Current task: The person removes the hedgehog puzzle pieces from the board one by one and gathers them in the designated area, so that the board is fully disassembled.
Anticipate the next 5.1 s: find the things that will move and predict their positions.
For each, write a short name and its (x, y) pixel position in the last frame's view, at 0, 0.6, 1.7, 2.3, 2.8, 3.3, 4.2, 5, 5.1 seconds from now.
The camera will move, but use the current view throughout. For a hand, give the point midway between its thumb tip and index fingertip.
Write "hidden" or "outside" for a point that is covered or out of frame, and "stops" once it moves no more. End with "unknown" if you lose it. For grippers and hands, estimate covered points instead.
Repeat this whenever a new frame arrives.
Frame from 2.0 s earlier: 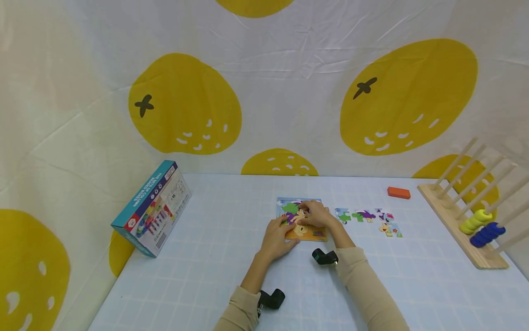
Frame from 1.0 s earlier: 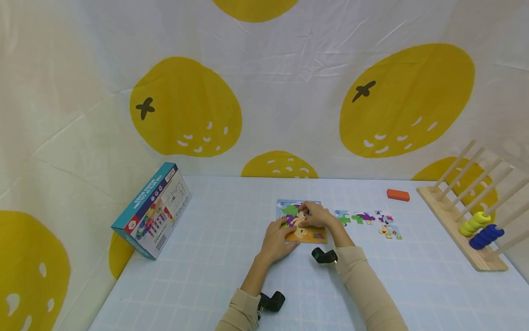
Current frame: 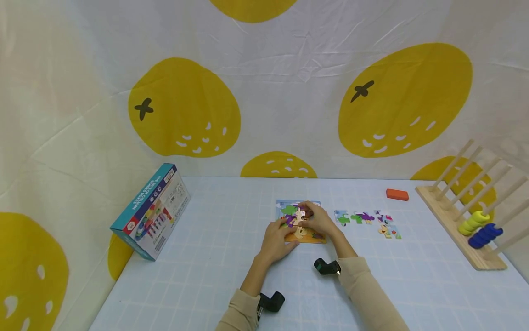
hedgehog face and torso puzzle piece: (299, 216) (299, 219) (303, 216) (343, 222) (370, 233) stops
right hand: (298, 216) (300, 218) (307, 214) (347, 223) (374, 234) (374, 241) (372, 238) stops

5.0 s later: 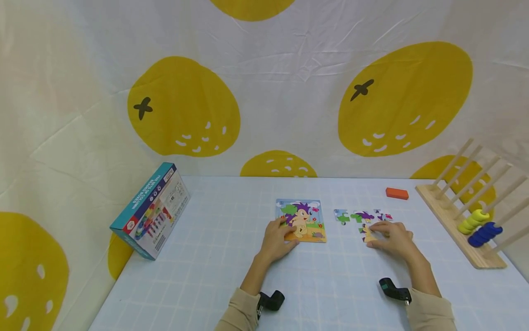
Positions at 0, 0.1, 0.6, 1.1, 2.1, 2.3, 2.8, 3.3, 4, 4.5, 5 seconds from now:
right hand: (370, 239) (369, 238) (367, 234) (365, 233) (366, 233) (363, 225) (322, 216) (298, 216) (283, 218) stops

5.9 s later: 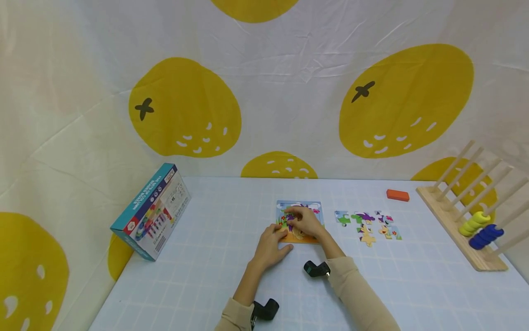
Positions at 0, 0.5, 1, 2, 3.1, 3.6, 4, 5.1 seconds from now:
purple spikes and flower puzzle piece: (286, 220) (287, 220) (286, 220) (287, 221) (289, 218) (337, 220) (352, 231) (347, 235)
right hand: (285, 218) (288, 217) (288, 217) (288, 220) (294, 217) (336, 221) (352, 234) (349, 238)

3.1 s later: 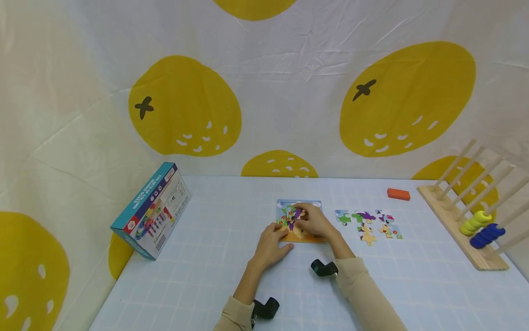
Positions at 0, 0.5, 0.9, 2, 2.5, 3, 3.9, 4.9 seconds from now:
purple spikes and flower puzzle piece: (289, 217) (337, 220) (353, 231) (348, 234) (348, 233) (347, 233) hidden (353, 230)
right hand: (295, 216) (337, 220) (352, 233) (349, 237) (350, 235) (349, 233) (320, 223) (311, 229)

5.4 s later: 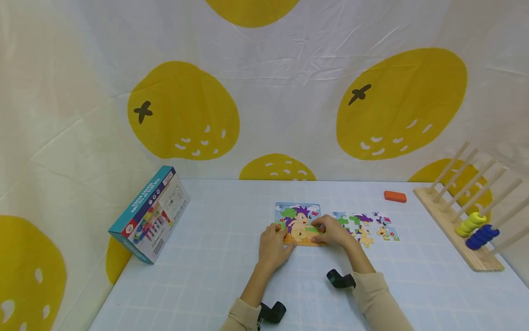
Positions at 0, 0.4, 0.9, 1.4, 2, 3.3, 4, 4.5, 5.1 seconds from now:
green and orange corner puzzle piece: (313, 236) (313, 236) (313, 236) (313, 235) (313, 231) (345, 231) (405, 253) stops
right hand: (311, 235) (312, 236) (312, 235) (312, 233) (310, 233) (347, 229) (409, 251) (408, 255) (403, 260)

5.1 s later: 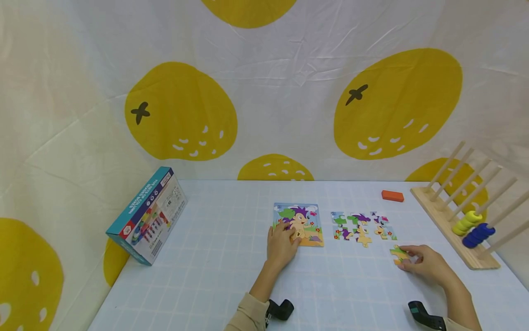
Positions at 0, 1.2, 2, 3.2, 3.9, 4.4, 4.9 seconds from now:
hedgehog feet orange puzzle piece: (303, 240) (303, 240) (297, 238) (299, 236) (316, 233) (355, 240) (365, 253)
left hand: (298, 235) (292, 240) (290, 243) stops
right hand: (401, 259) (342, 228) (295, 231) (294, 236) (318, 229) (359, 240) (366, 253)

